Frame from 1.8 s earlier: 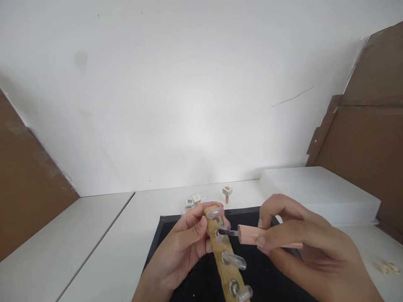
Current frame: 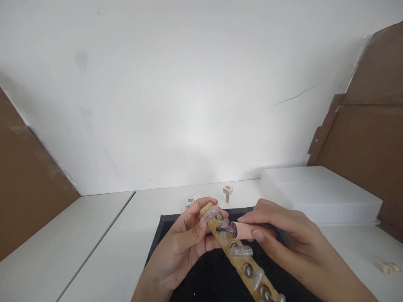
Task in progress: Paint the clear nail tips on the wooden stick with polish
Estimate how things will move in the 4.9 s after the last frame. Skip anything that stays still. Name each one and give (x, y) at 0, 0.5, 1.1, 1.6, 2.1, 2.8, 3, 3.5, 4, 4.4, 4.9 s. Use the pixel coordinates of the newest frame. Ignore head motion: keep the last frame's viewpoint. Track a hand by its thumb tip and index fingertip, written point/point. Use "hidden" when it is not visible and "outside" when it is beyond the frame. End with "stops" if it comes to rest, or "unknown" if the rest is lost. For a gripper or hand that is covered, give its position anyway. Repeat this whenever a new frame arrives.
wooden stick with clear nail tips: (241, 258) (241, 257) (241, 255) (231, 256) (227, 237) (227, 238) (230, 240) (228, 239) (224, 239) (224, 245) (226, 242)
pink-handled nail polish brush: (246, 231) (244, 230) (247, 233) (262, 223) (267, 233) (272, 234) (267, 231) (266, 235) (272, 233) (269, 224) (267, 230)
left hand: (212, 218)/(216, 203) (212, 218)/(216, 202) (213, 218)/(217, 201) (207, 218)/(213, 205) (207, 216)/(213, 201) (210, 224)/(214, 209) (211, 226)/(216, 211) (212, 224)/(217, 209) (213, 227)/(216, 211) (216, 235)/(219, 216) (220, 235)/(224, 217)
right hand: (248, 227)/(237, 235) (246, 222)/(236, 244) (242, 213)/(247, 257) (268, 215)/(260, 221) (252, 237)/(261, 236) (263, 236)/(266, 244) (252, 230)/(258, 233) (249, 227)/(260, 239) (253, 224)/(264, 239) (254, 217)/(262, 235) (249, 223)/(261, 239)

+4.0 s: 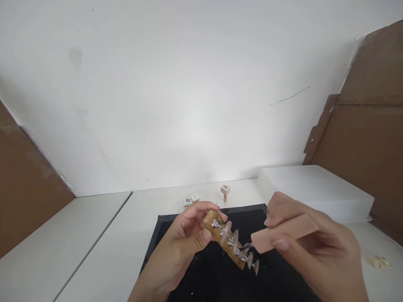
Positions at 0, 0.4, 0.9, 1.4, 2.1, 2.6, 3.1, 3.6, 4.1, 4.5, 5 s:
wooden stick with clear nail tips: (228, 241) (229, 247) (230, 244) (227, 263) (228, 265) (223, 265) (225, 258) (220, 270) (225, 268) (231, 261) (235, 258)
pink-handled nail polish brush: (280, 234) (276, 225) (273, 231) (281, 224) (269, 244) (276, 232) (270, 243) (276, 226) (248, 214) stops
left hand: (217, 228)/(219, 212) (220, 236)/(222, 217) (225, 237)/(228, 218) (214, 225)/(222, 212) (222, 217)/(230, 209) (218, 216)/(228, 209) (219, 213)/(229, 206) (215, 221)/(226, 215) (217, 224)/(228, 210) (219, 221)/(226, 205) (220, 220)/(226, 205)
right hand: (260, 225)/(272, 241) (260, 218)/(268, 236) (255, 223)/(268, 240) (267, 217)/(275, 239) (255, 245)/(256, 240) (267, 236)/(265, 234) (259, 240)/(254, 244) (265, 224)/(265, 225) (249, 211)/(241, 212) stops

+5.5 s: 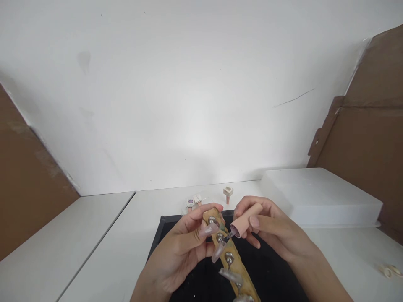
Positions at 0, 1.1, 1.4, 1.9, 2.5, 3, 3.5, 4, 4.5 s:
wooden stick with clear nail tips: (231, 260) (233, 261) (220, 265) (210, 265) (211, 266) (209, 263) (208, 267) (207, 270) (209, 267)
pink-handled nail polish brush: (243, 221) (244, 221) (252, 214) (264, 242) (261, 243) (267, 246) (267, 242) (266, 238) (264, 240)
left hand: (219, 223)/(223, 209) (218, 227)/(223, 211) (209, 226)/(218, 210) (206, 218)/(218, 213) (209, 219)/(219, 214) (206, 219)/(215, 215) (205, 225)/(215, 216) (203, 227)/(213, 217) (205, 223)/(216, 215)
right hand: (245, 220)/(238, 219) (248, 216)/(237, 218) (258, 216)/(250, 210) (268, 242)/(259, 241) (253, 243)/(254, 247) (258, 249)/(262, 248) (258, 244)/(260, 245) (261, 239)/(263, 244) (258, 238)/(260, 245)

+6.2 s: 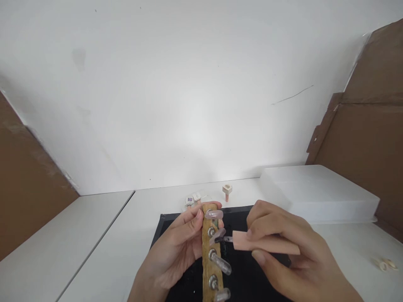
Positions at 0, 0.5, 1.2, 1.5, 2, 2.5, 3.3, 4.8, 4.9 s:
wooden stick with clear nail tips: (212, 256) (201, 264) (202, 260) (206, 266) (210, 264) (210, 268) (202, 256) (208, 249) (208, 249)
pink-handled nail polish brush: (259, 243) (268, 232) (260, 233) (259, 229) (257, 233) (256, 230) (262, 235) (255, 246) (255, 246)
left hand: (208, 211)/(220, 205) (201, 218)/(213, 212) (201, 214)/(216, 211) (206, 222)/(219, 214) (207, 217)/(219, 211) (206, 220)/(218, 213) (199, 211)/(212, 207) (202, 204)/(214, 201) (203, 204)/(214, 201)
right hand: (253, 240)/(254, 247) (260, 228)/(262, 237) (254, 233)/(252, 236) (255, 233)/(250, 230) (252, 234)/(248, 237) (251, 230)/(246, 235) (257, 232)/(254, 239) (256, 243)/(245, 255) (259, 242)/(248, 261)

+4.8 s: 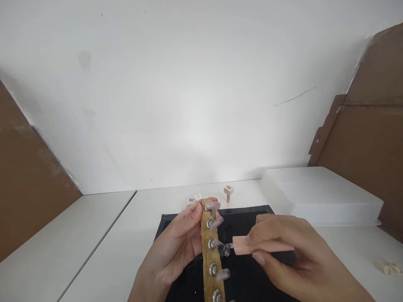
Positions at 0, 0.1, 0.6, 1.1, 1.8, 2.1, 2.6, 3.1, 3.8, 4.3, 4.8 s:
pink-handled nail polish brush: (258, 245) (258, 245) (255, 244) (260, 250) (258, 246) (257, 248) (258, 255) (260, 261) (259, 261) stops
right hand: (259, 241)/(249, 253) (262, 241)/(252, 258) (268, 245)/(252, 266) (264, 249)/(245, 266) (262, 245)/(233, 251) (261, 245)/(231, 254) (254, 254)/(232, 262) (249, 256)/(235, 279) (248, 274)/(238, 293) (252, 264)/(241, 296) (245, 278)/(240, 295)

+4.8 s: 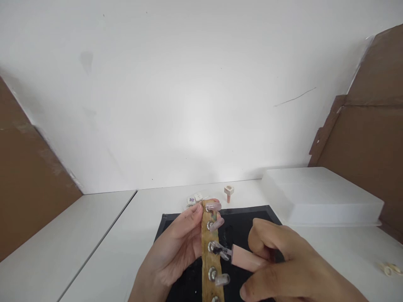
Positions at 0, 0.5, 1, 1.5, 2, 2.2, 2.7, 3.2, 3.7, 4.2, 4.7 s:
wooden stick with clear nail tips: (211, 250) (204, 260) (202, 252) (206, 253) (211, 256) (208, 257) (206, 256) (206, 256) (212, 255) stops
pink-handled nail polish brush: (257, 263) (257, 259) (267, 259) (267, 262) (269, 269) (275, 269) (274, 267) (271, 269) (274, 274) (269, 268) (267, 266)
left hand: (207, 205)/(216, 202) (202, 212)/(214, 208) (196, 209)/(208, 203) (200, 209)/(211, 203) (205, 210)/(216, 204) (204, 210)/(215, 204) (201, 210)/(212, 204) (201, 210)/(211, 205) (205, 209)/(216, 205) stops
right hand: (243, 283)/(237, 300) (253, 264)/(232, 281) (251, 256)/(246, 270) (268, 277)/(249, 278) (250, 267)/(250, 274) (252, 266)/(253, 271) (256, 258)/(256, 276) (255, 257)/(257, 278) (258, 265)/(258, 291) (259, 259)/(253, 282) (256, 257)/(251, 271)

